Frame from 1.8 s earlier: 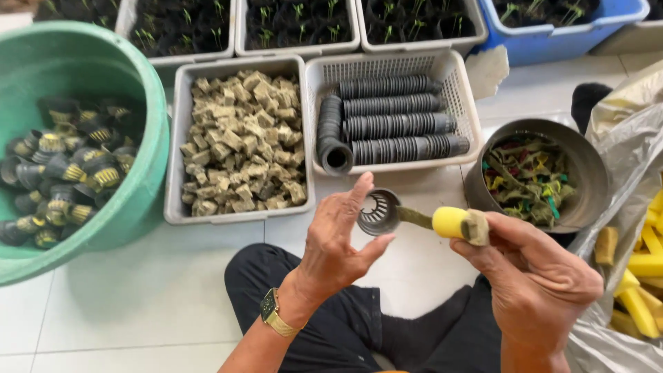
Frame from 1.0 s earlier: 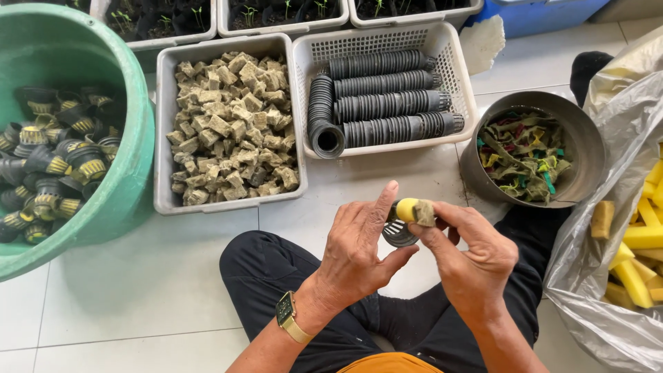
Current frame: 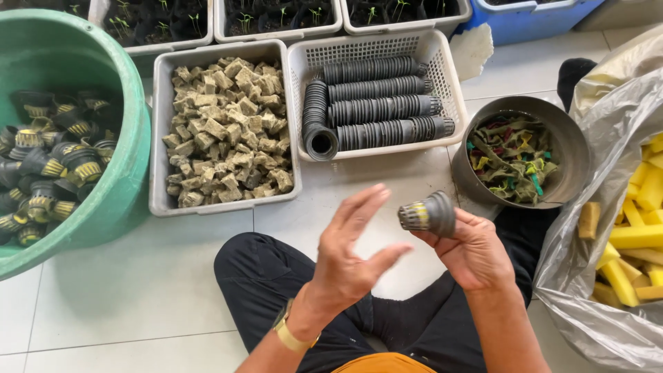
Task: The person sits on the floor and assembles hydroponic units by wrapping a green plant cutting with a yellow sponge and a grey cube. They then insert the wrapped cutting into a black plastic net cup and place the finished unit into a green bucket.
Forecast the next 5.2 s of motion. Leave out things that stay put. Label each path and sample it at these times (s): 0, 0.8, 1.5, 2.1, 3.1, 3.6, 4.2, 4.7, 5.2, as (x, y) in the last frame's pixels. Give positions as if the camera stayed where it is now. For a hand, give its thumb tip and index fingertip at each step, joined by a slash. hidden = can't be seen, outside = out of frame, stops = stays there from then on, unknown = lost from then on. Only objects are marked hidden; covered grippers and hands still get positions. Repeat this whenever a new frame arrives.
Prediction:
black plastic net cup: (431, 216) (435, 232) (439, 245) (444, 241) (449, 240) (460, 246) (459, 248) (443, 248) (424, 244)
yellow sponge roll with grey cube and green strip: (418, 216) (420, 233) (422, 246) (426, 241) (431, 239) (441, 248) (439, 251) (425, 249) (407, 240)
left hand: (410, 250)/(386, 193) (378, 235)/(382, 236) (418, 267)/(415, 233) (378, 230)/(381, 231) (393, 247)/(396, 225) (418, 257)/(420, 242) (411, 252)/(414, 243) (373, 236)/(373, 238) (403, 264)/(405, 211)
right hand: (446, 217)/(434, 203) (449, 237)/(439, 220) (440, 248)/(430, 233) (445, 246)/(439, 228) (451, 242)/(445, 235) (469, 243)/(452, 236) (471, 250)/(451, 242) (446, 256)/(440, 237) (432, 253)/(431, 239)

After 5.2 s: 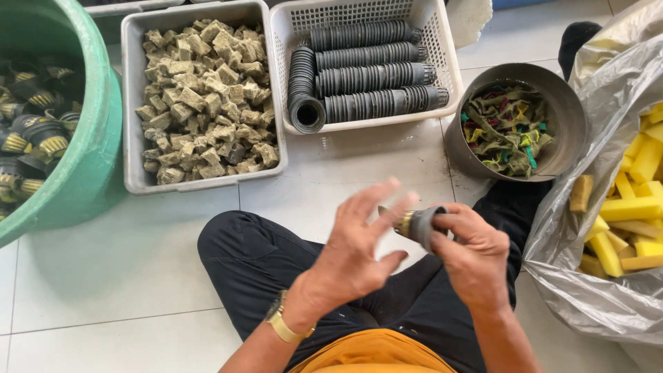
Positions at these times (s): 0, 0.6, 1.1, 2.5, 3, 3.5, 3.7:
black plastic net cup: (423, 226) (408, 234) (392, 224) (389, 236) (397, 243) (410, 236) (436, 224)
yellow sponge roll with grey cube and green strip: (405, 223) (403, 235) (389, 223) hidden hidden hidden (431, 224)
left hand: (401, 248)/(404, 193) (398, 238)/(407, 208) (395, 234)/(393, 204) (375, 240)/(375, 227) (387, 246)/(386, 232) (400, 249)/(398, 224) (418, 242)/(424, 214)
right hand: (431, 236)/(430, 222) (415, 237)/(409, 224) (417, 234)/(412, 214) (401, 252)/(390, 246) (405, 275)/(393, 261) (404, 254)/(416, 243) (445, 251)/(463, 225)

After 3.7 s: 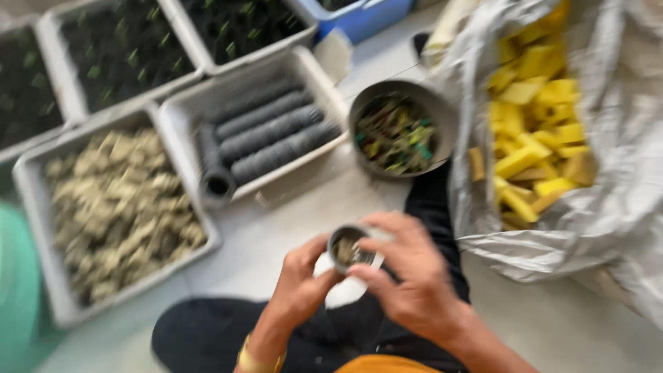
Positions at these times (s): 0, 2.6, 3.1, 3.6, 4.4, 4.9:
black plastic net cup: (352, 249) (364, 248) (359, 239) (358, 223) (339, 217) (353, 222)
yellow sponge roll with grey cube and green strip: (348, 250) (361, 249) (356, 240) (343, 237) (328, 227) (342, 233)
left hand: (348, 268)/(348, 241) (334, 261)/(338, 242) (334, 257)/(341, 251) (337, 244)/(345, 243) (318, 233)/(333, 236) (336, 246)/(344, 242)
right hand: (356, 272)/(365, 245) (384, 264)/(388, 230) (347, 257)/(361, 222) (339, 236)/(352, 206) (339, 233)/(342, 189) (340, 229)/(358, 196)

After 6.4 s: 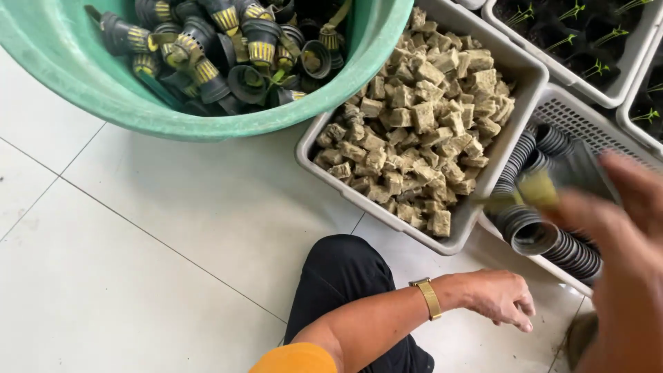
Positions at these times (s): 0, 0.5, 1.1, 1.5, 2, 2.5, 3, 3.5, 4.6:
grey rockwool cube: hidden hidden hidden hidden (417, 103) (513, 172) (505, 168) (481, 156) (481, 173)
left hand: (526, 334)/(529, 320) (554, 338)/(553, 325) (599, 270)/(618, 259) (406, 103)/(398, 97) (415, 105)/(405, 89) (496, 158)/(508, 143) (501, 179)/(505, 141) (464, 164)/(485, 139) (477, 187)/(488, 160)
right hand: (578, 211)/(585, 178) (397, 40)/(397, 29) (548, 341)/(588, 319) (503, 358)/(531, 346) (501, 347)/(528, 334) (544, 230)/(571, 202) (510, 180)/(520, 164) (526, 173)/(529, 157) (497, 182)/(508, 164)

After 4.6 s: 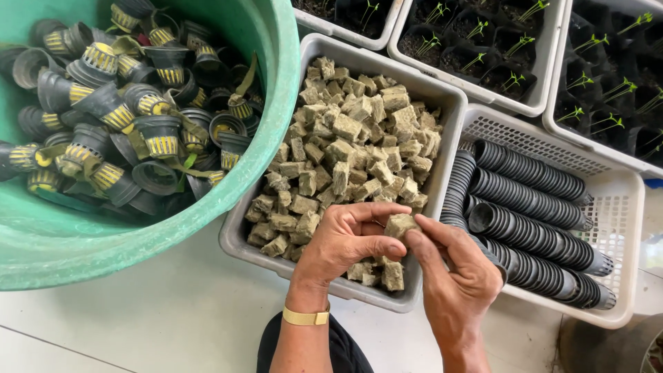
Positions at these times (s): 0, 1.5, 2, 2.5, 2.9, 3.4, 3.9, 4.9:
left hand: (398, 245)/(407, 210) (402, 231)/(405, 212) (276, 157)/(261, 136) unknown
right hand: (417, 235)/(424, 215) (412, 257)/(431, 231) (489, 372)/(518, 341) (532, 275)/(587, 243) outside outside outside/(492, 367) (613, 346)/(619, 336)

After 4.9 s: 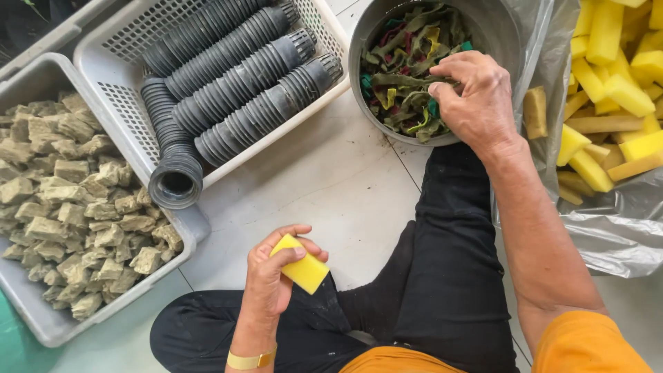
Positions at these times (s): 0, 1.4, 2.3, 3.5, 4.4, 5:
flat yellow sponge piece: (300, 263) (303, 322) (311, 326) (304, 331) (356, 117) (356, 122)
tangle of green strips: (412, 73) (412, 73) (412, 73) hidden (420, 73) (425, 82)
left hand: (301, 251)/(309, 230) (300, 285)/(309, 268) (310, 289)/(318, 273) (303, 291)/(312, 274) (382, 73)/(385, 56) (371, 78)/(371, 41)
right hand: (436, 85)/(434, 71) (449, 58)/(443, 48) (437, 116)/(429, 106) unknown

